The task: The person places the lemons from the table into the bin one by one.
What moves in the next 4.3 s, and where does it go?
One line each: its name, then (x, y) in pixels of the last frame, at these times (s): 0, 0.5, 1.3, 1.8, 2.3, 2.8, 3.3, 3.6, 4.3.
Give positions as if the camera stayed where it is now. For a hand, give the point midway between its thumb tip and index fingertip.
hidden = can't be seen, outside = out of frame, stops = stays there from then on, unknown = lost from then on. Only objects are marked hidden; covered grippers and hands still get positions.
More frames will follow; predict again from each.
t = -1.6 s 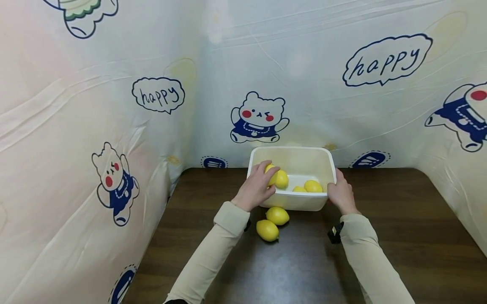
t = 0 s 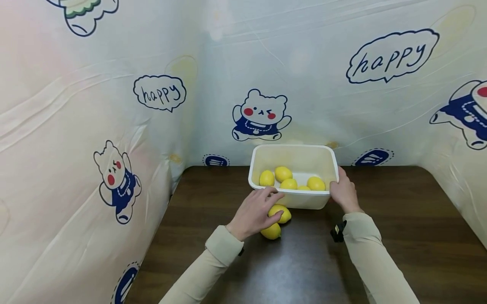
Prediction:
yellow lemon: (270, 230) (270, 230) (271, 230) (271, 234) (271, 240) stops
left hand: (277, 204) (273, 215) (269, 230) (269, 238) (269, 244) stops

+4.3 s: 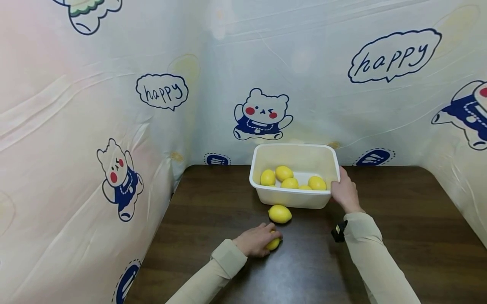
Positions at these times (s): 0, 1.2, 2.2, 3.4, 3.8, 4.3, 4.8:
yellow lemon: (272, 241) (273, 241) (275, 235) (284, 228) (286, 223) (286, 213) (285, 205)
left hand: (269, 246) (269, 246) (273, 241) (281, 233) (283, 227) (284, 217) (282, 210)

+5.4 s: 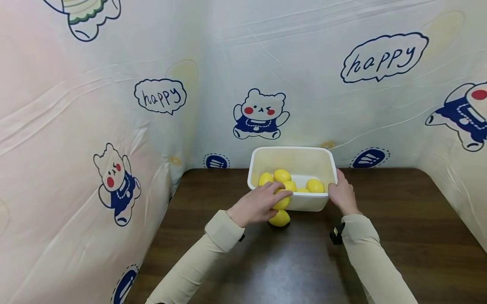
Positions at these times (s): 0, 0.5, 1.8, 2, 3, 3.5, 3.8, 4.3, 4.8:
yellow lemon: (281, 199) (281, 193) (285, 178) (286, 177) (296, 173) (298, 173) (300, 174) hidden hidden
left hand: (279, 204) (280, 197) (284, 178) (285, 176) (294, 174) (297, 174) (298, 174) (296, 170) (283, 169)

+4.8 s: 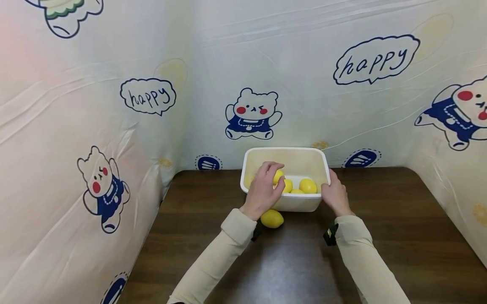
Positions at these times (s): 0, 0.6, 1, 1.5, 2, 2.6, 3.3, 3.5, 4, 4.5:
left hand: (276, 172) (272, 187) (279, 209) (276, 214) (272, 217) (270, 220) (270, 223) (270, 223) (269, 226) (269, 227)

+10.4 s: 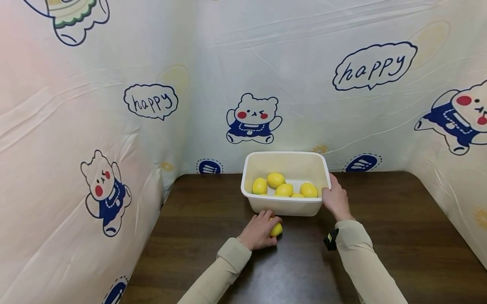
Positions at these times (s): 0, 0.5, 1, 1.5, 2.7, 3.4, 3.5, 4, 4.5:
yellow lemon: (274, 228) (275, 228) (275, 228) (277, 227) (283, 227) (286, 223) (286, 222) (286, 217) (287, 216)
left hand: (272, 231) (272, 230) (273, 230) (274, 230) (281, 229) (283, 224) (283, 223) (283, 219) (285, 219)

